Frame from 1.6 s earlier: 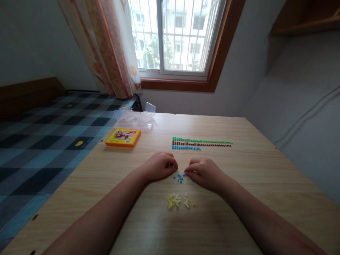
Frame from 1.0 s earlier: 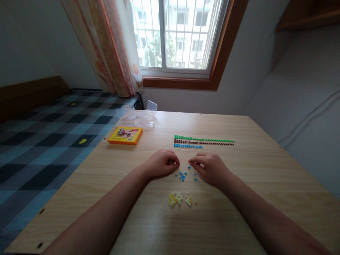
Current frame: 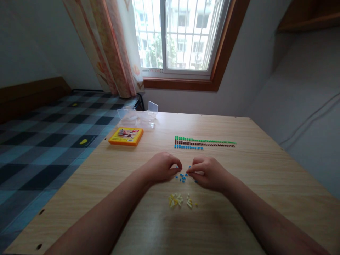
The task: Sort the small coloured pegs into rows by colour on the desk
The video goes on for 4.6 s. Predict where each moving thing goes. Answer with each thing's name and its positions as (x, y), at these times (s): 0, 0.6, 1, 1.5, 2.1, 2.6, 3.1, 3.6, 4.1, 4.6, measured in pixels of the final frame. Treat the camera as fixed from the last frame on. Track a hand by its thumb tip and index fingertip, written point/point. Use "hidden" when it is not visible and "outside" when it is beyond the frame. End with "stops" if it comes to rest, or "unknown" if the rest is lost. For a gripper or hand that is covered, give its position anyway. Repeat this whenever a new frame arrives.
small blue peg: (190, 167) (190, 167) (190, 167) (191, 167) (197, 164) (198, 164) (205, 149) stops
small blue peg: (186, 174) (189, 169) stops
left hand: (178, 169)/(181, 171) (174, 166)/(177, 168) (173, 168)/(169, 168) (172, 167)/(167, 169) stops
right hand: (191, 174)/(187, 176) (193, 170)/(190, 173) (198, 162)/(196, 164) (194, 167)/(191, 168) (201, 161)/(199, 162) (200, 162)/(200, 164) (208, 149)/(207, 150) (207, 148)/(205, 150) stops

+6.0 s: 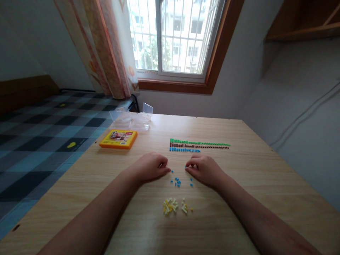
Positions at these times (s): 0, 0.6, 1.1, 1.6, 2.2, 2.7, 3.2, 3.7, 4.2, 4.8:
small blue peg: (186, 169) (202, 151) stops
small blue peg: hidden hidden hidden hidden hidden hidden hidden (180, 179) (183, 171) (183, 171)
left hand: (169, 170)/(160, 173) (169, 169)/(160, 172) (168, 169)/(160, 172) (169, 169)/(159, 172) (169, 170)/(161, 172) (173, 174)/(174, 175) (169, 168)/(170, 169) (171, 172)/(174, 175) (173, 175)/(176, 177) (174, 178)/(176, 180)
right hand: (188, 168)/(186, 169) (205, 151)/(203, 152) (203, 151)/(199, 150) (204, 150)/(200, 150) (204, 151)/(200, 151) (193, 172)/(189, 176) (195, 179)/(192, 183) (187, 182)/(180, 183) (190, 172)/(183, 173) (192, 175)/(186, 177)

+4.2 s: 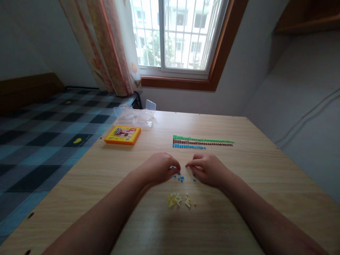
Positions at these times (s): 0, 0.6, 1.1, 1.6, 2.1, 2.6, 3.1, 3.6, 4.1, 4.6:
left hand: (176, 170)/(179, 172) (177, 173)/(179, 176) (180, 170)/(180, 171) (179, 164)/(179, 166) (175, 175)/(179, 178) (178, 176)/(181, 180) (177, 170)/(178, 173) (171, 171)/(175, 174) (173, 176)/(176, 179) (176, 177)/(178, 179)
right hand: (193, 168)/(186, 169) (195, 171)/(189, 173) (192, 180)/(186, 183) (189, 178)/(187, 181) (188, 179)/(186, 181) (191, 173)/(189, 174) (191, 168)/(188, 171) (187, 178)/(185, 182) (188, 176)/(185, 179) (191, 170)/(189, 173)

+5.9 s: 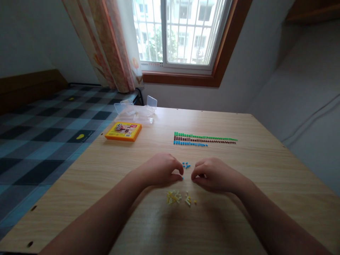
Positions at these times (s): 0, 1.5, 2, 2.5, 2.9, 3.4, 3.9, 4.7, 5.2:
small blue peg: hidden hidden hidden hidden (191, 157) (214, 149) (211, 147) (208, 145) (208, 144)
left hand: (179, 178)/(181, 177) (179, 164)/(178, 162) (184, 165)/(181, 165) (175, 155)/(176, 155) (174, 153)/(174, 154) (168, 147)/(170, 147) stops
right hand: (198, 178)/(193, 184) (194, 166)/(192, 167) (193, 164)/(191, 165) (195, 164)/(185, 164) (195, 158)/(190, 160) (216, 151)/(214, 153) (214, 147)/(211, 147) (211, 146)/(207, 144) (211, 145)/(207, 145)

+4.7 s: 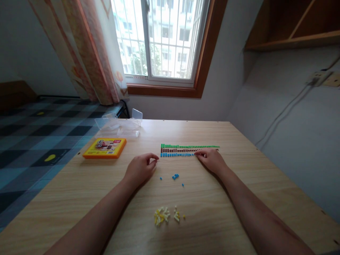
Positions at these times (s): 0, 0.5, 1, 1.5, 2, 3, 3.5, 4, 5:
small blue peg: hidden hidden hidden (177, 175) (185, 166) (198, 156) stops
small blue peg: hidden hidden (174, 177) (174, 177) (170, 174) (167, 168) stops
left hand: (155, 161)/(158, 161) (156, 161)/(158, 161) (156, 161)/(159, 161) (164, 178)/(175, 179) (162, 174)/(171, 175) (161, 166)/(167, 162) stops
right hand: (198, 155)/(194, 154) (198, 155)/(194, 155) (198, 154)/(194, 153) (181, 175)/(176, 177) (188, 167)/(187, 170) (200, 156)/(197, 156) stops

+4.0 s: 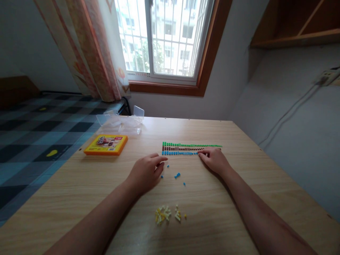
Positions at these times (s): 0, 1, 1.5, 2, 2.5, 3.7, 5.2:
small blue peg: (168, 166) (168, 166) (168, 166) (168, 167) (171, 169) (201, 154) (200, 153)
left hand: (162, 163)/(168, 161) (163, 163)/(168, 162) (162, 164)/(167, 164) (163, 169)/(168, 169) (164, 170)/(172, 170) (161, 169)/(168, 169) (161, 168)/(167, 169)
right hand: (200, 154)/(196, 154) (200, 153)/(196, 154) (200, 153)/(197, 154) (190, 161)/(186, 162) (178, 172)/(172, 171) (202, 154)/(200, 157) (202, 152)/(198, 152)

